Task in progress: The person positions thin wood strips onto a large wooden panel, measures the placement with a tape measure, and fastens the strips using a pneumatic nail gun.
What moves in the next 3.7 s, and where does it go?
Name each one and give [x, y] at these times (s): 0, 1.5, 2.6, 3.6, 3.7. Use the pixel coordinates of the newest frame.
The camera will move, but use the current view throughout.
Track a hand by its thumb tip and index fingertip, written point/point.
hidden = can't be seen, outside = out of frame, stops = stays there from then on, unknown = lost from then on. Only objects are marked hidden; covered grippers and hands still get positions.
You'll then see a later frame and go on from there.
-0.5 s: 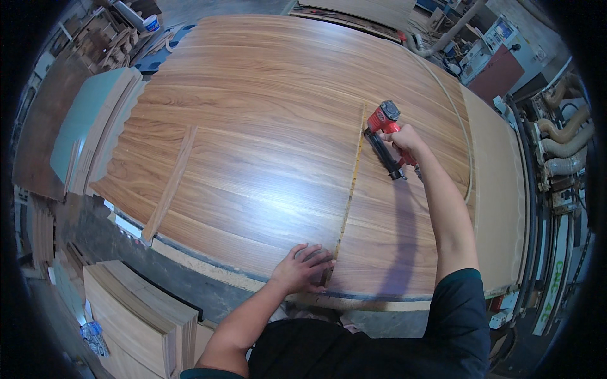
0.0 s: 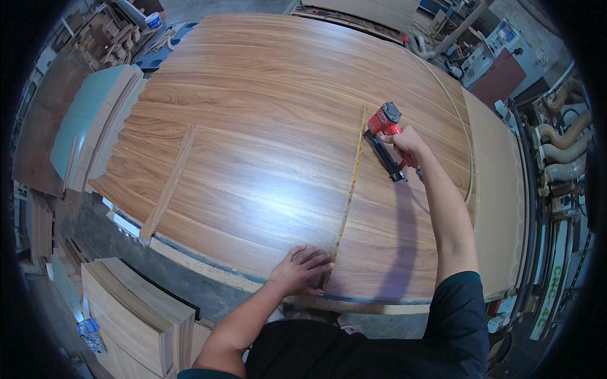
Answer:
red pneumatic nail gun: [388, 135] [388, 111] [415, 211] [400, 106] [400, 106]
left hand: [319, 294]/[331, 264] [321, 297]/[335, 266] [319, 283]/[330, 256] [312, 281]/[315, 251] [312, 281]/[316, 251]
right hand: [382, 138]/[392, 141] [381, 109]/[393, 116] [414, 214]/[415, 194] [344, 200]/[361, 181] [341, 207]/[357, 188]

